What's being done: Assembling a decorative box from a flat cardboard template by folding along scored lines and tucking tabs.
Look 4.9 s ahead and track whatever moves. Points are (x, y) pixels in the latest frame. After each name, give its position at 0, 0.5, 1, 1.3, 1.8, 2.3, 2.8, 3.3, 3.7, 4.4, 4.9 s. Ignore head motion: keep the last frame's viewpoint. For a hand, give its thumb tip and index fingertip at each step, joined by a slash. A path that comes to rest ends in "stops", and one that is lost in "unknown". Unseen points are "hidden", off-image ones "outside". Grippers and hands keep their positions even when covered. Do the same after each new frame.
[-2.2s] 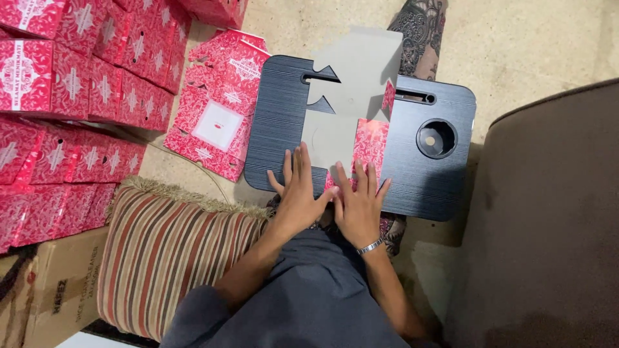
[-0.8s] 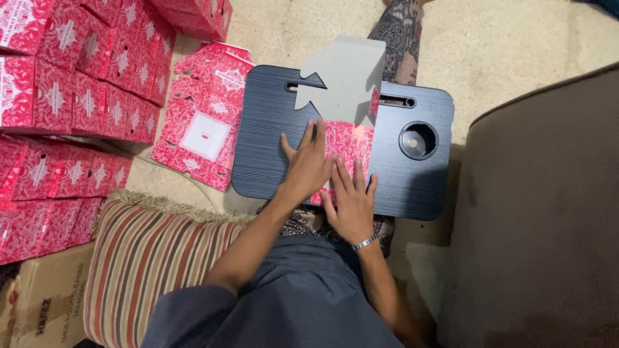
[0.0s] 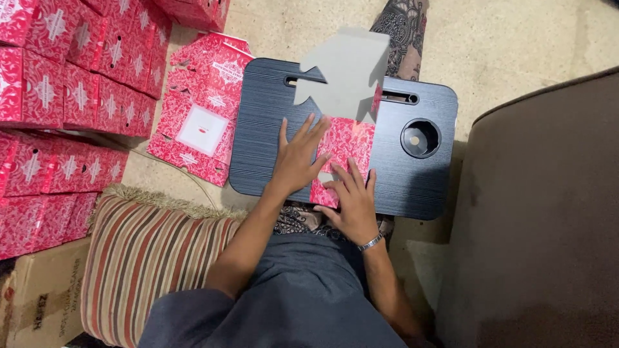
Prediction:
pink patterned cardboard box: (344, 120) (335, 139) (336, 136) (345, 135) (343, 132) (344, 131) (344, 137) (339, 144) (337, 146) (336, 164) (334, 178)
left hand: (332, 153)/(331, 121) (283, 133)/(285, 127) (309, 140)/(297, 110) (309, 141)/(302, 113) (327, 157)/(332, 122) (319, 133)/(304, 101) (332, 161)/(339, 143) (321, 168)/(323, 143) (325, 146)/(328, 122) (312, 172)/(298, 134) (294, 126)/(275, 96)
right hand: (315, 209)/(325, 186) (306, 244)/(321, 211) (319, 189)/(327, 155) (318, 189)/(354, 135) (315, 177)/(349, 123) (311, 181)/(335, 123) (314, 180)/(336, 131) (311, 196)/(332, 140) (310, 197)/(329, 142) (310, 208)/(324, 156) (330, 176)/(324, 156)

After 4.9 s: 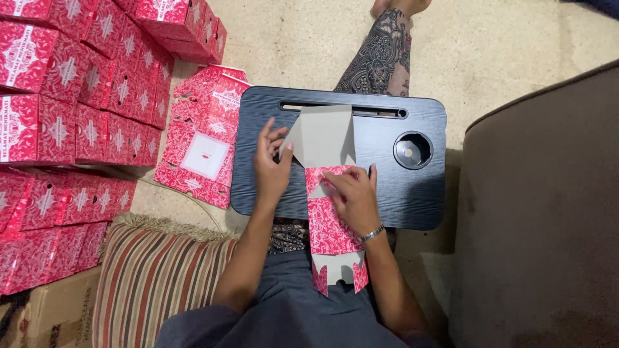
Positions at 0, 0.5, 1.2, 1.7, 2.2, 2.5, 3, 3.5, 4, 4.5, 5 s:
pink patterned cardboard box: (332, 193) (328, 191) (327, 194) (326, 193) (327, 192) (328, 193) (323, 179) (316, 151) (302, 148) (309, 151) (315, 152)
left hand: (289, 146)/(270, 119) (313, 169)/(303, 137) (316, 194)/(310, 168) (313, 141)/(307, 121) (314, 183)/(308, 156) (315, 213)/(309, 181) (323, 204)/(307, 167) (323, 172)/(299, 141) (322, 169)/(297, 157) (326, 178)/(316, 170) (326, 178)/(327, 172)
right hand: (329, 191)/(322, 172) (322, 179)/(340, 143) (322, 178)/(321, 152) (322, 178)/(320, 150) (323, 178)/(320, 150) (322, 178)/(320, 152) (323, 182)/(324, 153) (371, 218)/(366, 172) (331, 234)/(338, 217) (357, 194)/(362, 196) (365, 183)/(370, 182)

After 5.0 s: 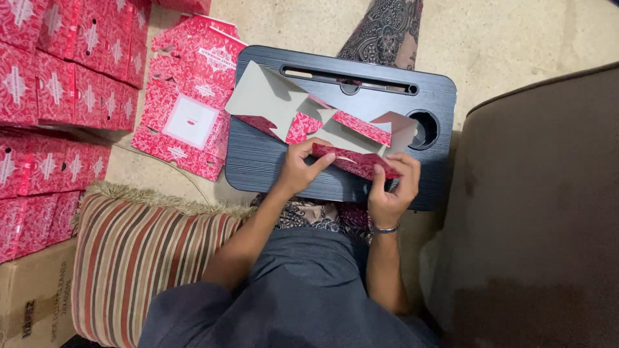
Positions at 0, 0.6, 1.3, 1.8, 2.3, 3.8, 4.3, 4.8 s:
pink patterned cardboard box: (324, 126) (315, 124) (323, 137) (333, 127) (342, 120) (304, 112) (309, 127) (355, 114)
left hand: (333, 155)/(335, 149) (338, 159)/(337, 158) (324, 179)/(335, 176) (302, 149)/(291, 126) (343, 161)/(343, 144) (304, 132)/(295, 112) (311, 155)/(307, 138) (328, 169)/(331, 164)
right hand: (377, 163)/(382, 162) (353, 162)/(354, 151) (380, 163)/(378, 169) (379, 162)/(379, 169) (366, 170)/(369, 176) (329, 190)/(326, 175) (331, 184)/(328, 171) (348, 169)/(365, 149)

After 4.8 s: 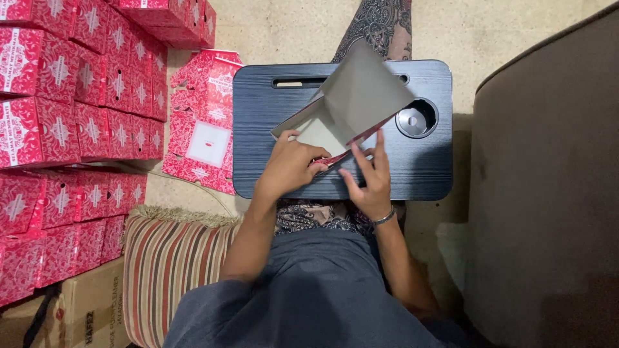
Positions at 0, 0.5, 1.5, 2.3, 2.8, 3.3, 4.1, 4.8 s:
pink patterned cardboard box: (340, 111) (359, 123) (343, 125) (352, 121) (349, 120) stops
left hand: (324, 169)/(326, 163) (332, 174)/(332, 168) (345, 179)/(335, 167) (325, 164)/(314, 172) (336, 165)/(321, 168) (330, 165)/(314, 174) (327, 166)/(323, 171) (335, 188)/(340, 177)
right hand: (341, 165)/(351, 143) (359, 160)/(371, 162) (349, 159)/(359, 154) (348, 158)/(359, 158) (340, 162)/(355, 157) (341, 162)/(358, 159) (343, 164)/(352, 160) (366, 166)/(373, 156)

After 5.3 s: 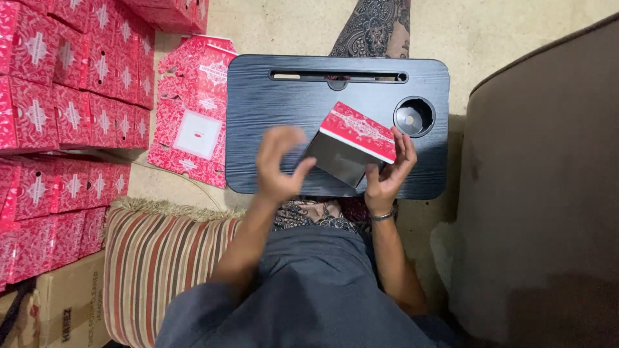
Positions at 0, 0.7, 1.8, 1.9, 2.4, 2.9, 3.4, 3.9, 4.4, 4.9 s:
pink patterned cardboard box: (352, 145) (350, 192) (330, 242) (331, 243) (324, 239) (317, 235) (318, 234) (314, 244) (281, 229) (320, 215)
left hand: (316, 157)/(307, 139) (305, 165)/(326, 156) (333, 238)/(330, 240) (331, 238)/(328, 243) (318, 233)/(317, 243) (298, 226)/(305, 233) (299, 234)/(319, 241) (312, 248)/(323, 244) (255, 214)/(272, 220) (281, 206)/(289, 207)
right hand: (369, 165)/(408, 137) (389, 192)/(404, 154) (340, 241)/(342, 240) (338, 244)/(342, 243) (340, 244)/(347, 245) (358, 241)/(369, 248) (335, 242)/(344, 246) (344, 251)/(352, 247) (391, 230)/(397, 232) (369, 213)/(365, 213)

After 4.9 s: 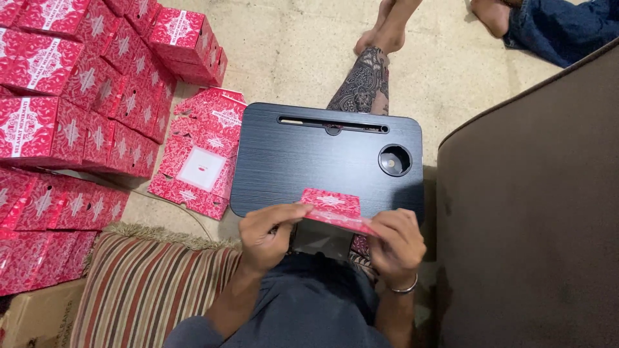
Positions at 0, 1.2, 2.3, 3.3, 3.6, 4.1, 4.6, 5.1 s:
pink patterned cardboard box: (329, 220) (339, 186) (345, 184) (348, 178) (348, 177) (345, 167) (347, 161) (349, 160)
left hand: (297, 210)/(305, 210) (307, 183)/(295, 150) (311, 182)/(312, 179) (313, 176)/(314, 174) (313, 178)/(314, 174) (312, 174)/(313, 167) (321, 171)/(320, 161) (333, 172)/(332, 166)
right hand: (368, 223)/(366, 221) (371, 197)/(381, 180) (372, 196)/(377, 191) (377, 190)/(381, 184) (376, 193)/(382, 190) (366, 181)/(374, 181) (376, 187)/(383, 177) (377, 187)/(382, 179)

